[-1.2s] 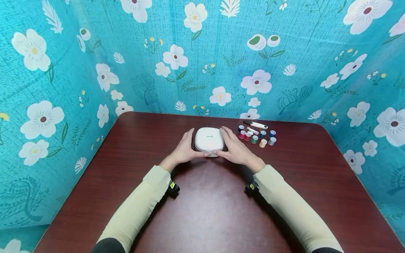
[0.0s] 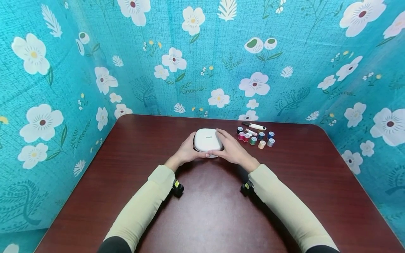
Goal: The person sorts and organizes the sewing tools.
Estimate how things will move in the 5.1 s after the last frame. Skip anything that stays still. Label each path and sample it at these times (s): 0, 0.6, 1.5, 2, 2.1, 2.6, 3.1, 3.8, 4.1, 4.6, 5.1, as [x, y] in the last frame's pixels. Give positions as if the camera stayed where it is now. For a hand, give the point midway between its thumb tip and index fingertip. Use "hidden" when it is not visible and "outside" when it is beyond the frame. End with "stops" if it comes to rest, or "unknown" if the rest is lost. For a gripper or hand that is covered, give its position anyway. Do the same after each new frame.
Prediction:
white hinged sewing box lid: [208, 139] [208, 139] [208, 138] [208, 136] [208, 135] [208, 131] [209, 129] [209, 126] [210, 122] [210, 119] [210, 118]
right hand: [216, 142] [215, 142] [215, 140] [216, 137] [216, 136] [216, 132] [217, 132] [223, 126] [225, 121] [226, 118] [228, 120]

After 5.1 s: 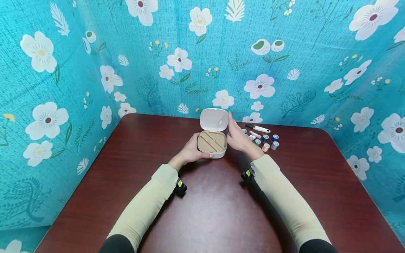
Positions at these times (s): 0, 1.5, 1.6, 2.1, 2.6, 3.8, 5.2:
right hand: [233, 121] [225, 129] [223, 130] [217, 139] [215, 142] [213, 140] [217, 138]

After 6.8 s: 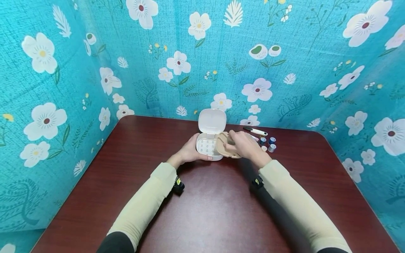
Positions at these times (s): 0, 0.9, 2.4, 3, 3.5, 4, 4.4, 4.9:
tan insert tray: [228, 145] [233, 150] [224, 175] [215, 182] stops
right hand: [231, 143] [236, 148] [225, 173] [216, 180] [213, 181] [213, 182] [215, 182] [225, 174]

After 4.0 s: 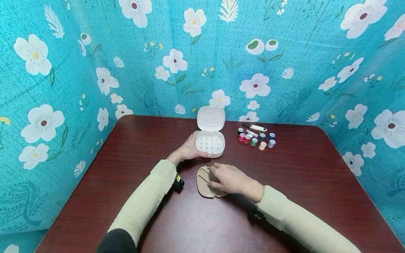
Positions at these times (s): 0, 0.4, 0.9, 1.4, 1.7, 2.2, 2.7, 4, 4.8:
peach thread spool: [263, 145] [263, 145] [263, 145] [263, 145] [263, 145] [263, 145] [262, 145] [259, 146] [247, 145]
right hand: [213, 180] [214, 179] [224, 171] [239, 155] [246, 151] [261, 146] [269, 145] [263, 145] [251, 143]

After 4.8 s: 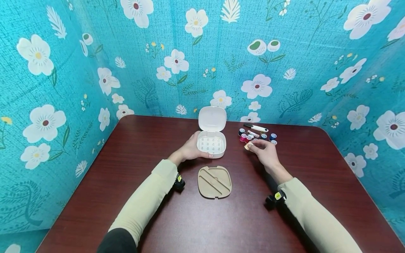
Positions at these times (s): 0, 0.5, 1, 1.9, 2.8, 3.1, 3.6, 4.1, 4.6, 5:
peach thread spool: [249, 146] [243, 144] [237, 143] [229, 142] [222, 136] [217, 134] [213, 133] [208, 132] [205, 134] [204, 135]
right hand: [252, 144] [247, 142] [241, 141] [232, 141] [224, 135] [220, 132] [216, 130] [211, 130] [208, 134] [207, 135]

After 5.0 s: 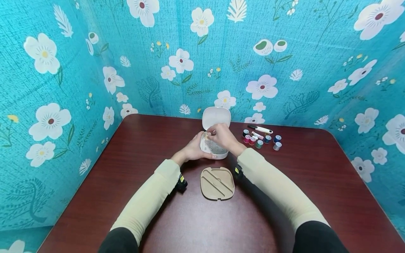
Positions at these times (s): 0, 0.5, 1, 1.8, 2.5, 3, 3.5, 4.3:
right hand: [210, 135] [210, 136] [209, 136] [210, 138] [216, 139] [224, 139] [230, 142] [239, 147]

